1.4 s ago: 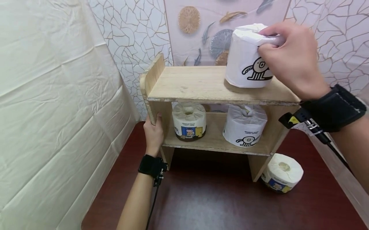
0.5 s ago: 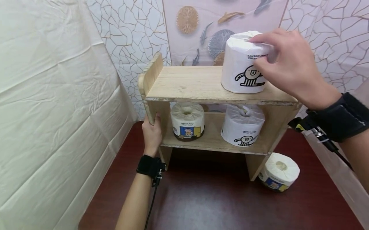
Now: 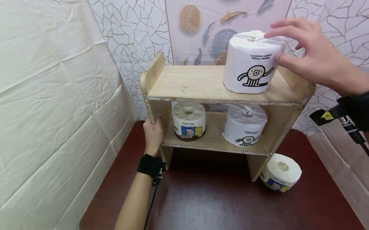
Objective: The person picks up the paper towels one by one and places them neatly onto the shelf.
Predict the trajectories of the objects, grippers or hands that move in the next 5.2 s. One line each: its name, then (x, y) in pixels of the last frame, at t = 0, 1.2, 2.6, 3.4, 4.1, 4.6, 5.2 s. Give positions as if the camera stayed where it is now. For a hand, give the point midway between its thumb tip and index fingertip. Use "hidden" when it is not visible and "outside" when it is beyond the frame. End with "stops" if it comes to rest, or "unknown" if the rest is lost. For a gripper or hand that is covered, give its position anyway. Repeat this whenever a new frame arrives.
white toilet paper roll with black cartoon figure: (253, 63) (252, 62) (220, 58) (196, 60) (188, 62) stops
right hand: (273, 49) (271, 56) (234, 50) (209, 52) (202, 53) (199, 55) (202, 49)

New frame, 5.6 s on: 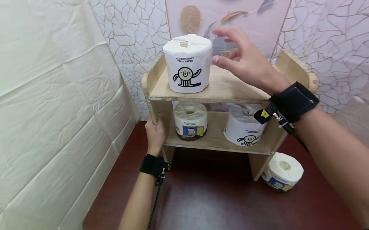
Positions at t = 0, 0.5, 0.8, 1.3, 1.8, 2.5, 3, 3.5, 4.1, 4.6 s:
right hand: (216, 46) (225, 47) (232, 45) (252, 44) (278, 43) (304, 46) (318, 55) (325, 73) (317, 91) (311, 107)

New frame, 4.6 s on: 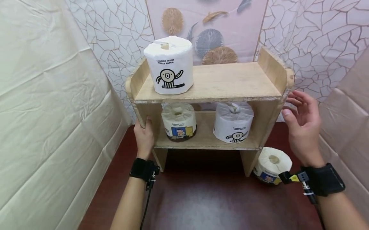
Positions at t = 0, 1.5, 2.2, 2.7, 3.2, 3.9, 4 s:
right hand: (290, 101) (278, 132) (280, 147) (280, 157) (282, 161) (282, 168) (282, 169)

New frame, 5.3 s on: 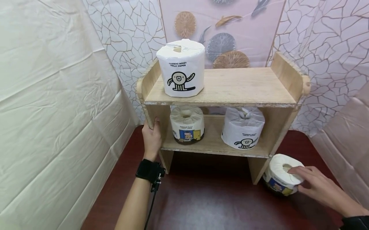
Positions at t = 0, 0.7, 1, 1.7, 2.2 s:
cream toilet paper roll with colorful cartoon and brown band: (284, 175) (290, 174) (292, 172) (300, 162) (308, 153)
right hand: (295, 179) (304, 179) (306, 178) (317, 169) (326, 160)

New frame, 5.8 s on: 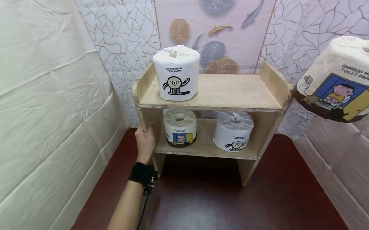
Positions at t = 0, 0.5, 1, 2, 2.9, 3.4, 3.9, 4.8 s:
cream toilet paper roll with colorful cartoon and brown band: hidden hidden (300, 65) (250, 70) (244, 74) stops

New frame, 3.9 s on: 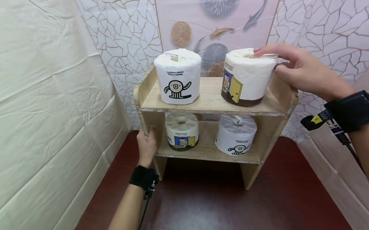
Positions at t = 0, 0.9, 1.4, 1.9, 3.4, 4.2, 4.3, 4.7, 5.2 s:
cream toilet paper roll with colorful cartoon and brown band: (247, 77) (248, 77) (251, 74) (251, 70) (241, 76) stops
right hand: (267, 62) (263, 69) (265, 65) (264, 60) (245, 65) (255, 64) (257, 64) (263, 64) (258, 66)

